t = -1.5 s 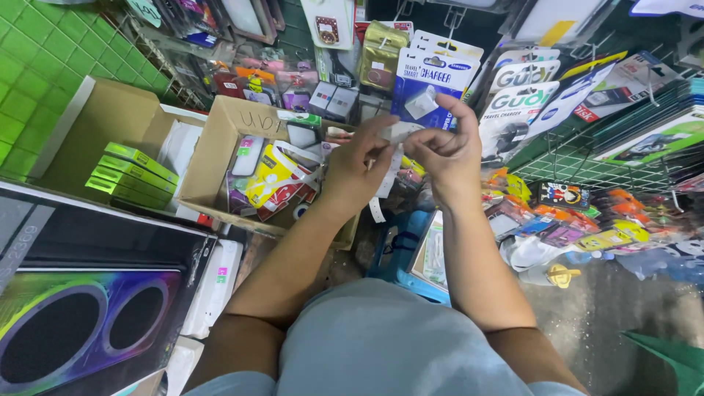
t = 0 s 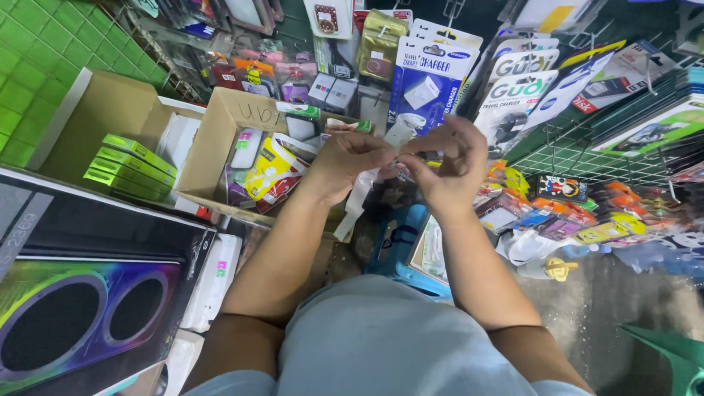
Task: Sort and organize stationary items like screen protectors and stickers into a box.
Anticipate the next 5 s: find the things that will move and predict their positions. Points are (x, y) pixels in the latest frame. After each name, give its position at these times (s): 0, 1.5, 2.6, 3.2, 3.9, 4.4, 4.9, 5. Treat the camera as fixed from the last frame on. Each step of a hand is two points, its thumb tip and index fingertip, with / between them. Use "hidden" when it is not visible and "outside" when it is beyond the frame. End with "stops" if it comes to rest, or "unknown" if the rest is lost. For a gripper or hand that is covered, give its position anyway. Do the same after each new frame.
white sticker strip: (366, 181) (387, 161) (390, 155) (390, 159) (391, 179) (397, 178) (389, 169) (389, 169)
left hand: (386, 154)/(392, 153) (392, 148)/(391, 112) (397, 147)/(399, 126) (399, 149)/(403, 128) (408, 154)/(412, 139) (398, 156)/(406, 138) (395, 137)/(400, 133) (395, 136)/(400, 131)
right hand: (399, 159)/(450, 119) (420, 137)/(458, 99) (428, 136)/(461, 94) (427, 142)/(463, 99) (415, 153)/(431, 111) (413, 152)/(428, 118) (410, 147)/(421, 123) (410, 148)/(417, 125)

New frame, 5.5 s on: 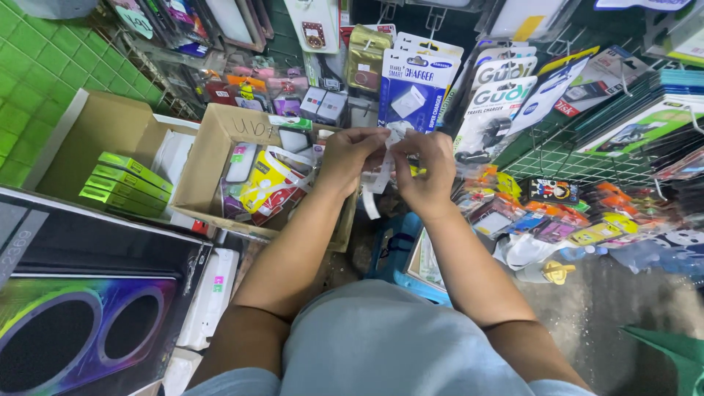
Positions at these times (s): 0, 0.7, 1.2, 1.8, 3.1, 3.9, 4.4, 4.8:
white sticker strip: (382, 171) (385, 158) (309, 187) (284, 172) stops
left hand: (381, 136)/(386, 132) (374, 129)/(380, 116) (296, 150)/(296, 135) (243, 214)/(235, 201) (274, 192)/(272, 190) (290, 195)/(288, 194) (329, 201)/(296, 171) (326, 207)/(313, 195)
right hand: (399, 152)/(409, 133) (405, 145)/(440, 113) (400, 155)/(429, 114) (345, 197)/(357, 156) (327, 195)/(326, 176) (307, 194)/(328, 172) (339, 195)/(362, 172) (366, 207)/(388, 182)

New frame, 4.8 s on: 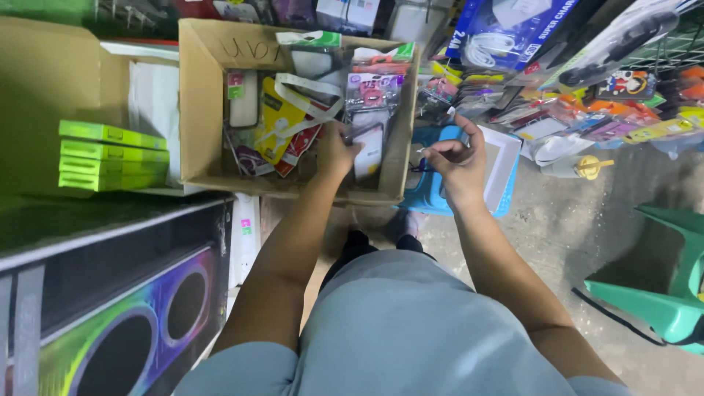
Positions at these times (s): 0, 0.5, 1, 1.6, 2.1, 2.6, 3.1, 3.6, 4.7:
bagged phone case with barcode: (367, 148) (423, 148) (481, 158) (523, 159) (523, 156) (496, 166) (461, 164) (458, 144) (444, 126)
bagged phone case with red header: hidden hidden (376, 139) (376, 139) (376, 139) (376, 139) (376, 139) hidden (361, 126)
left hand: (363, 144)/(345, 130) (404, 119)/(405, 96) (478, 131)/(472, 105) (539, 145)/(529, 124) (540, 150)/(532, 119) (495, 141)/(493, 120) (474, 143)/(467, 122) (373, 115)/(344, 90) (349, 128)/(336, 122)
right hand: (428, 153)/(456, 118) (457, 138)/(502, 80) (505, 135)/(570, 66) (540, 136)/(620, 71) (530, 135)/(620, 75) (526, 124)/(622, 69) (503, 138)/(560, 77) (486, 134)/(551, 79) (474, 120)/(533, 64)

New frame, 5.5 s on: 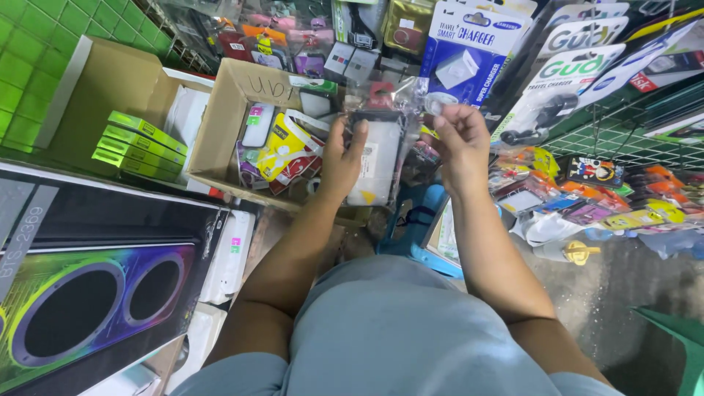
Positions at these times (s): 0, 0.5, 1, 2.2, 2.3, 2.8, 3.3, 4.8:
bagged phone case with red header: (375, 152) (390, 152) (392, 152) (395, 150) (394, 150) (392, 154) (379, 160) (296, 131)
yellow earphone packet: (280, 148) (280, 148) (280, 148) (280, 148) (280, 148) (280, 148) (280, 148) (322, 195)
left hand: (364, 126)/(362, 119) (377, 128)/(375, 122) (397, 137)/(379, 117) (398, 143)/(381, 118) (405, 142)/(385, 119) (391, 135)/(373, 114) (380, 157)/(366, 124) (317, 187)/(308, 155)
right hand: (439, 120)/(446, 111) (416, 141)/(418, 135) (414, 141)/(413, 132) (412, 136)/(423, 133) (410, 138)/(431, 131) (415, 139)/(443, 106) (388, 162)/(395, 141) (317, 135)/(330, 119)

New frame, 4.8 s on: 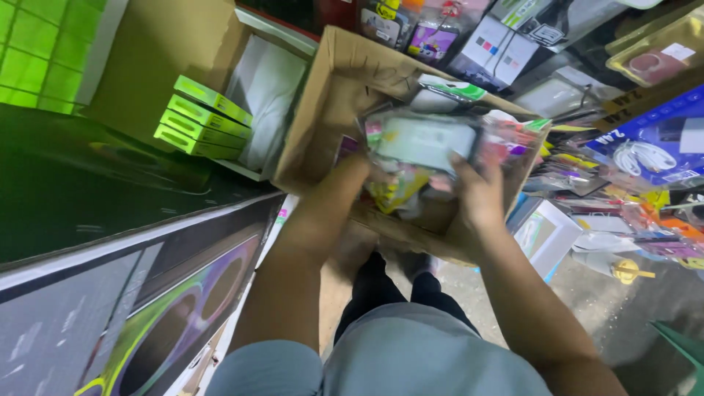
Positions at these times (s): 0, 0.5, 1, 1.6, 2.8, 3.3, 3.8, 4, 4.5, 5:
white sticker strip: (428, 141) (428, 141) (428, 141) (428, 141) (458, 147) (433, 132) (302, 112) (309, 112) (318, 144) (326, 170)
bagged phone case with red header: (424, 141) (345, 96) (344, 86) (371, 102) stops
phone case with pink and green stickers: hidden hidden (388, 142) (388, 128) (415, 158) stops
yellow earphone packet: (396, 187) (405, 172) (401, 185) (412, 172) (437, 187) stops
left hand: (395, 180)/(387, 135) (391, 181)/(388, 140) (390, 181)/(393, 138) (384, 176)/(389, 141) (414, 153)/(410, 153) (349, 127)/(345, 132) (267, 85)/(263, 91) (316, 124)/(301, 119) (363, 179)/(361, 153) (403, 213)/(418, 207)
right hand: (455, 157)/(470, 135) (364, 93)/(358, 72) (368, 77)/(359, 44) (430, 204)/(428, 196) (511, 178)/(502, 164) (569, 166)/(564, 159) (426, 223)/(415, 213) (419, 221)/(413, 210) (471, 192)/(465, 185) (442, 220)/(433, 202)

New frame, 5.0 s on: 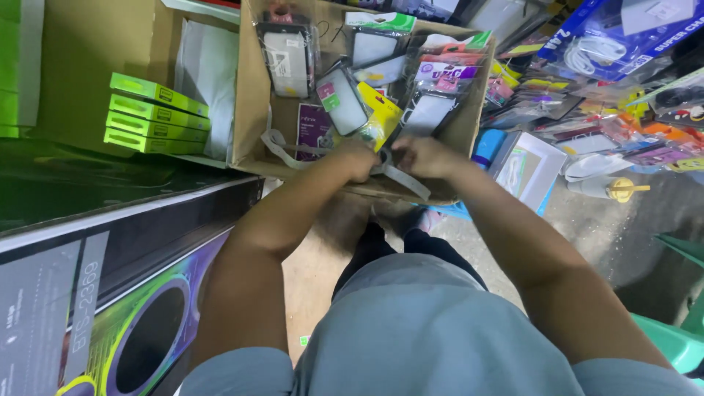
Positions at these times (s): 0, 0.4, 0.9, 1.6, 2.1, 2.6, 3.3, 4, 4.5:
white sticker roll: (382, 160) (371, 166) (377, 155) (450, 121) (394, 165) (401, 170) stops
long white sticker strip: hidden hidden hidden (318, 82) (346, 102) (364, 96) (515, 89) (549, 38) (539, 45)
yellow earphone packet: (376, 116) (360, 114) (358, 125) stops
left hand: (367, 173)/(382, 165) (349, 143)/(335, 126) (362, 174)/(377, 135) (325, 72)/(341, 69) (327, 35)/(360, 36) (339, 12)/(380, 21) outside outside outside
right hand: (404, 171)/(392, 155) (389, 178)/(377, 161) (399, 165)/(387, 154) (459, 135)/(453, 123) (402, 168)/(396, 160) (392, 134)/(386, 130) (546, 182)/(558, 115) (638, 136)/(656, 103) outside

